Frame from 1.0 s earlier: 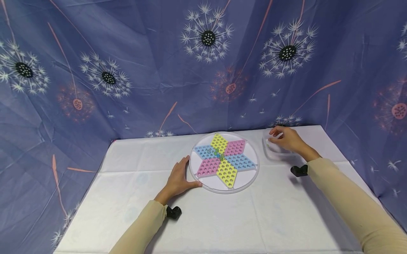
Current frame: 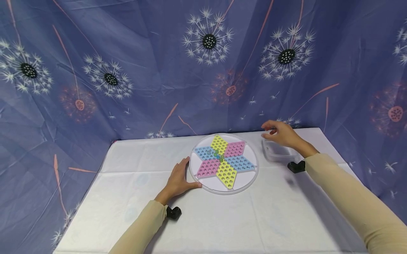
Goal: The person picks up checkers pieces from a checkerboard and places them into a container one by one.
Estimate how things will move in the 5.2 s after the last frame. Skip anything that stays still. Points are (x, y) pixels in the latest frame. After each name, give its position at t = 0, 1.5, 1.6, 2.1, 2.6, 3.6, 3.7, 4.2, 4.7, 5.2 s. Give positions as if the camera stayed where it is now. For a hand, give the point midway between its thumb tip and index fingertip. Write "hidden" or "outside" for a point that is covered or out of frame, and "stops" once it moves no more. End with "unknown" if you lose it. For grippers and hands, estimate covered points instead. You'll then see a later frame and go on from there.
yellow glass marble: hidden hidden hidden hidden hidden (222, 156) (222, 156) (222, 156) (223, 155) (224, 144)
right hand: (266, 132) (243, 134) (241, 135) (232, 141) (226, 150) (226, 158) (226, 158) (226, 158) (227, 154) (227, 145)

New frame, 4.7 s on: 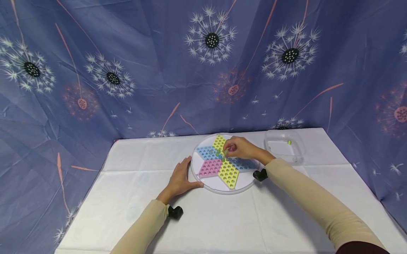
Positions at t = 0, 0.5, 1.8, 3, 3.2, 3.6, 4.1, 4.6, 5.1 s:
yellow glass marble: (225, 155) (226, 145) (234, 134) (272, 131) (274, 131) (277, 132) (275, 134) (274, 139) (277, 151)
right hand: (229, 154) (230, 145) (240, 135) (276, 131) (278, 131) (280, 132) (278, 137) stops

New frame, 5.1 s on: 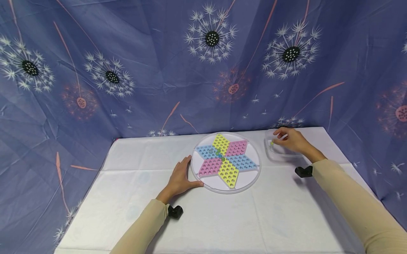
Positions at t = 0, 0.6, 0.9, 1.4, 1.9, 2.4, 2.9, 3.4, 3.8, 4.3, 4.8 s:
right hand: (277, 139) (276, 136) (276, 136) (276, 133) (273, 126) (266, 127) (253, 128) (245, 133) (236, 138) (224, 144) (222, 150)

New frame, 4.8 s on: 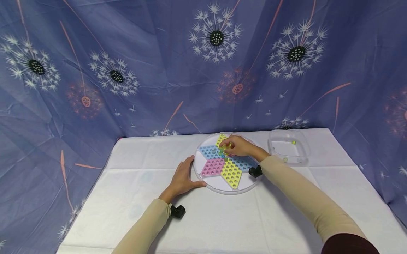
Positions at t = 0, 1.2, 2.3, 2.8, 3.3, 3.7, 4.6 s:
green glass marble: (222, 150) (222, 150) (226, 140) (227, 136) (228, 136) (234, 135) (261, 132)
right hand: (226, 150) (225, 152) (229, 142) (230, 138) (231, 138) (238, 138) (264, 133)

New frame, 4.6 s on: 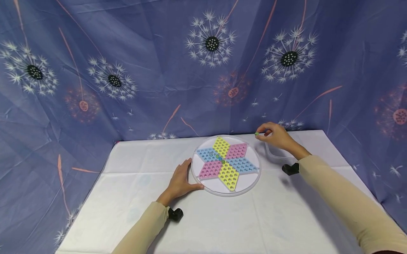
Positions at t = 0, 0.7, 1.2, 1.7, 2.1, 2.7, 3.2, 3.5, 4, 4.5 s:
green glass marble: (257, 134) (272, 133) (276, 133) (274, 139) (272, 141) (271, 150) (270, 158) stops
right hand: (260, 135) (276, 135) (278, 135) (276, 141) (276, 143) (275, 142) (275, 142) (275, 141) (271, 136) (267, 134)

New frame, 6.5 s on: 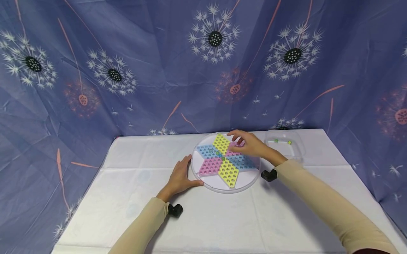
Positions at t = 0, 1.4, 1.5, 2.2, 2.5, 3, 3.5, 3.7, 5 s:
green glass marble: (223, 159) (224, 158) (224, 158) (224, 159) (224, 158) (225, 150) (225, 139) (225, 138) (246, 135)
right hand: (231, 143) (228, 161) (227, 161) (227, 161) (228, 160) (229, 151) (229, 141) (229, 140) (250, 135)

